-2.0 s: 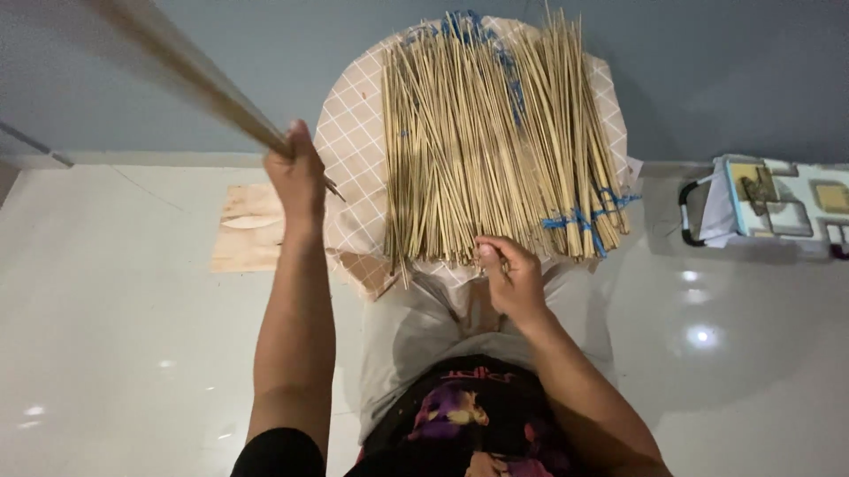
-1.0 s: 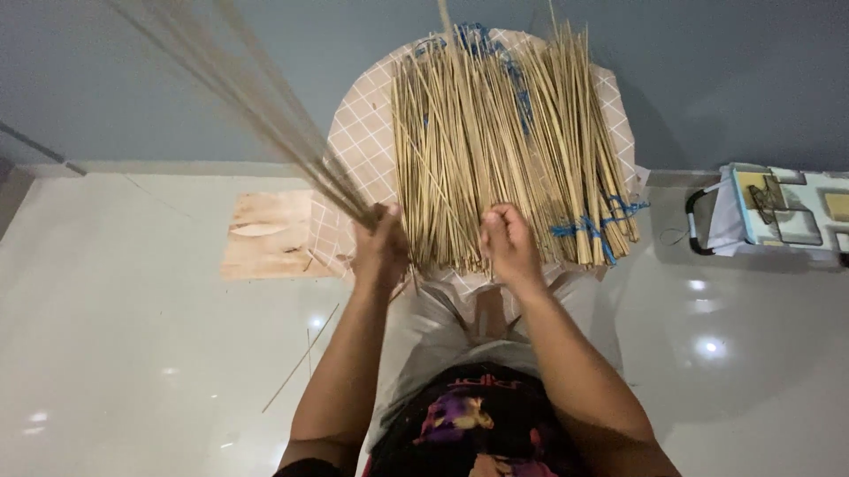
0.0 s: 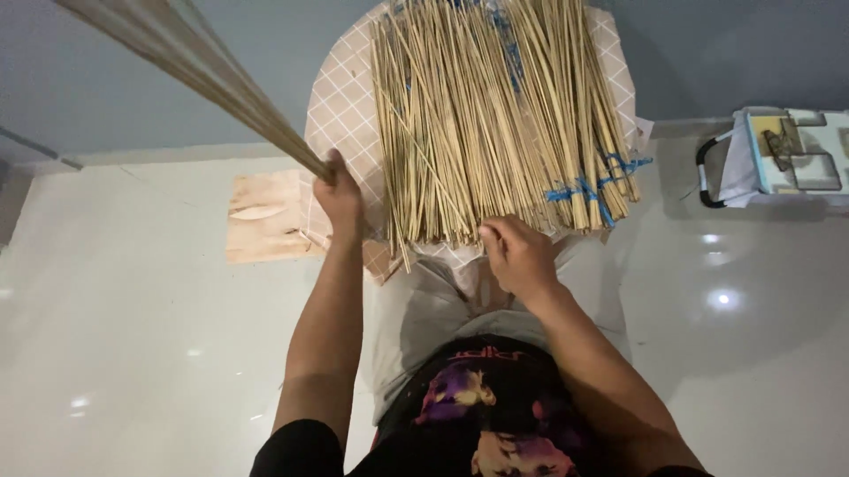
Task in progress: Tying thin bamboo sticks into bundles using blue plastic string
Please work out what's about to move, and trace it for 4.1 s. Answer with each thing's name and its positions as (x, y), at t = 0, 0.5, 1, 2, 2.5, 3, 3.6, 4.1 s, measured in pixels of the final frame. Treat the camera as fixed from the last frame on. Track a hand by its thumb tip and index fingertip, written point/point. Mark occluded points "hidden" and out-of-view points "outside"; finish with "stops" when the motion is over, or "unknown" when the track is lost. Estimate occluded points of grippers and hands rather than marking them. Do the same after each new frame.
bundle of thin bamboo sticks: (219, 82) (245, 70) (266, 75) (352, 85) (451, 81) (639, 138) (706, 133) (664, 105)
left hand: (336, 152)/(347, 181) (342, 164)/(358, 187) (348, 164)/(359, 191) (451, 207)/(451, 219) (447, 256)/(455, 265) (488, 320)/(470, 267) (499, 308)/(481, 280) (510, 301)/(515, 310)
right hand: (482, 229)/(483, 225) (446, 213)/(458, 208) (453, 188)/(456, 188) (443, 231)/(438, 233) (436, 262)/(478, 189) (555, 209)/(530, 218) (550, 233)/(535, 252) (544, 229)/(533, 225)

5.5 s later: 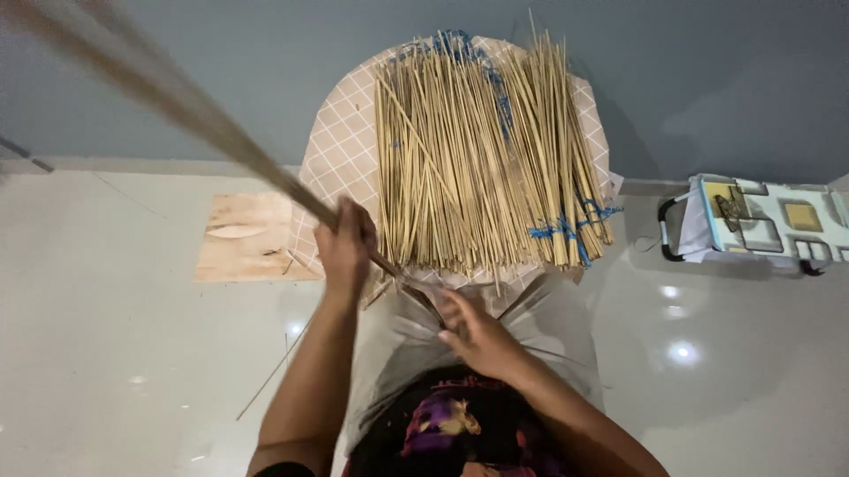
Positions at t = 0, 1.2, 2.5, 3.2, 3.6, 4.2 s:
bundle of thin bamboo sticks: (219, 133) (230, 212) (225, 271) (235, 259) (237, 208) (293, 262)
left hand: (344, 196)/(371, 234) (403, 263)/(399, 297) (388, 297)/(404, 338) (409, 318)/(401, 356) (389, 300)/(395, 337) (458, 359)/(469, 341)
right hand: (442, 332)/(445, 290) (431, 321)/(437, 318) (444, 352)/(446, 362) (445, 369)/(439, 380) (427, 357)/(435, 371) (462, 351)/(463, 350)

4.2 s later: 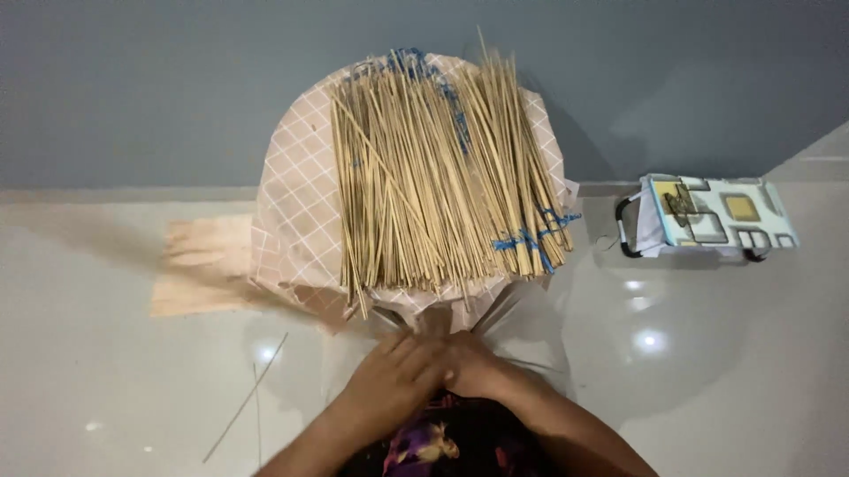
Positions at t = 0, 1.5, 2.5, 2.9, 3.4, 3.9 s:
bundle of thin bamboo sticks: (259, 297) (282, 265) (278, 279) (324, 319) (359, 360) (362, 378)
piece of blue plastic string: hidden (391, 88) (444, 0) (473, 198) (468, 310) (448, 307)
left hand: (436, 383)/(445, 363) (329, 211)/(319, 227) (333, 210)/(325, 223) (418, 273)/(404, 279) (457, 328)/(445, 328) (465, 332)/(455, 293)
right hand: (441, 371)/(442, 369) (388, 90)/(391, 91) outside (483, 199)/(477, 184) (466, 304)/(464, 289) (469, 319)/(471, 287)

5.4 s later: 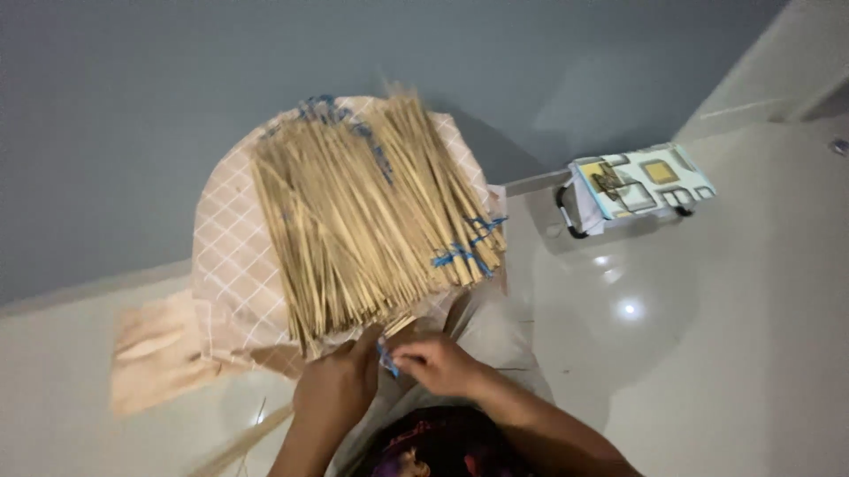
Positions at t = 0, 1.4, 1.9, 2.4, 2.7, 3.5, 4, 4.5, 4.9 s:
bundle of thin bamboo sticks: (299, 404) (216, 329) (372, 232) (362, 239) (363, 244) (367, 248) (375, 252) (374, 260) (374, 260)
piece of blue plastic string: (387, 358) (421, 365) (437, 347) (404, 328) (402, 318) (407, 324) (409, 328) (401, 340) (402, 342)
left hand: (372, 355)/(373, 325) (403, 370)/(403, 354) (416, 357)/(433, 330) (397, 334)/(395, 316) (391, 327)/(391, 319) (395, 334)/(395, 328) (397, 347)/(395, 333) (398, 347)/(399, 334) (394, 342)/(401, 331)
right hand: (402, 365)/(393, 361) (418, 372)/(410, 366) (433, 346)/(429, 337) (415, 333)/(402, 328) (416, 332)/(406, 321) (412, 326)/(405, 317) (413, 320)/(403, 319) (411, 333)/(399, 329) (410, 331)/(401, 329)

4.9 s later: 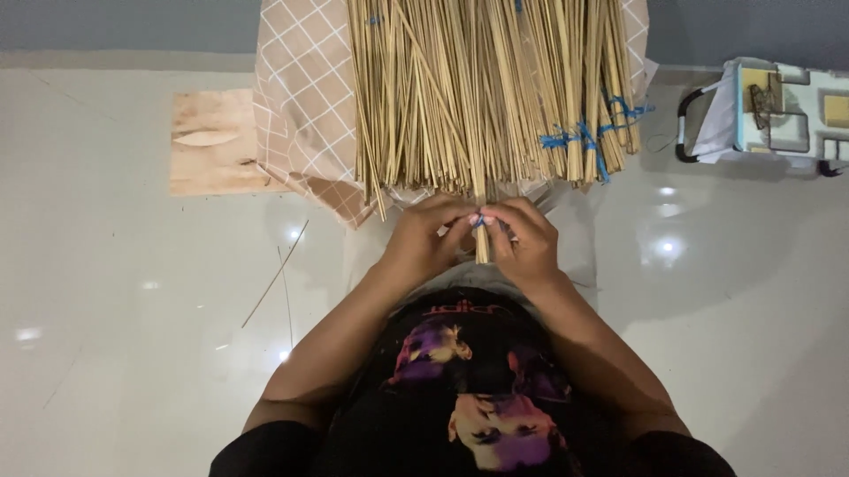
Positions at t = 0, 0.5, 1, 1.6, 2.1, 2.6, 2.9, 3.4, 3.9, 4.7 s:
bundle of thin bamboo sticks: (475, 113) (478, 104) (475, 105) (489, 50) (615, 37) (609, 31) (626, 16) (599, 20) (588, 27) hidden
piece of blue plastic string: (480, 221) (489, 212) (503, 219) (527, 216) (624, 127) (622, 121) (624, 106) (599, 99) (587, 117) hidden
left hand: (472, 219)/(484, 209) (453, 216)/(455, 216) (490, 210)/(483, 235) (513, 223)/(508, 223) (432, 228)/(436, 218) (433, 228)/(439, 222) (430, 236)/(438, 228) (435, 239)/(441, 233) (419, 227)/(425, 220) (371, 138)/(359, 132)
right hand: (491, 212)/(482, 206) (527, 209)/(522, 210) (518, 213)/(511, 210) (519, 231)/(524, 195) (632, 144)/(624, 148) (624, 134)/(629, 120) (633, 98)/(624, 97) (586, 110)/(607, 80) (602, 98)/(604, 100) (560, 221)/(550, 222)

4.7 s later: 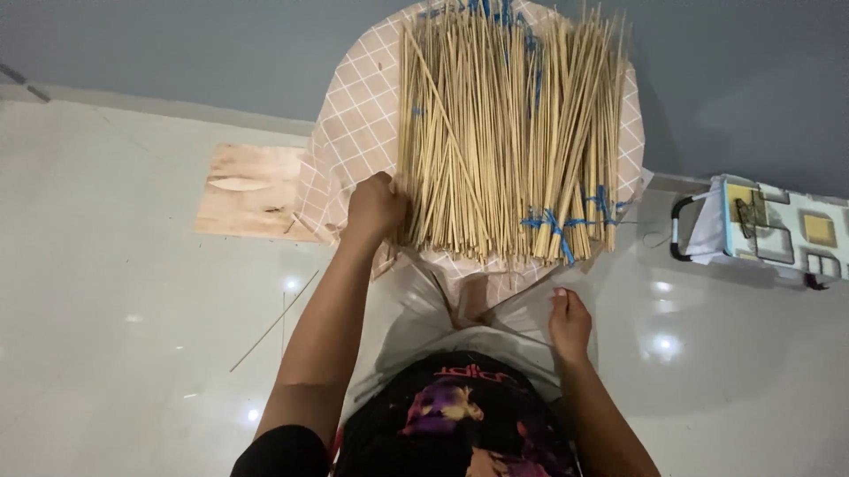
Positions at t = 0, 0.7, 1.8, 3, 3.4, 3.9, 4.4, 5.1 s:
bundle of thin bamboo sticks: (403, 146) (385, 137) (511, 117) (507, 139) (540, 148) (553, 153) (570, 158) (454, 190)
left hand: (399, 196)/(388, 189) (385, 182)/(382, 188) (472, 230)/(471, 245) (469, 246)/(479, 260) (483, 262)/(488, 276) (479, 264)/(486, 279) (463, 257)/(486, 262) (481, 275)/(484, 255)
right hand: (563, 292)/(552, 292) (563, 288)/(551, 291) (504, 217)/(491, 201) (531, 215)/(524, 212) (506, 223)/(504, 221) (509, 225)/(504, 227) (527, 227)/(513, 227) (444, 296)/(451, 306)

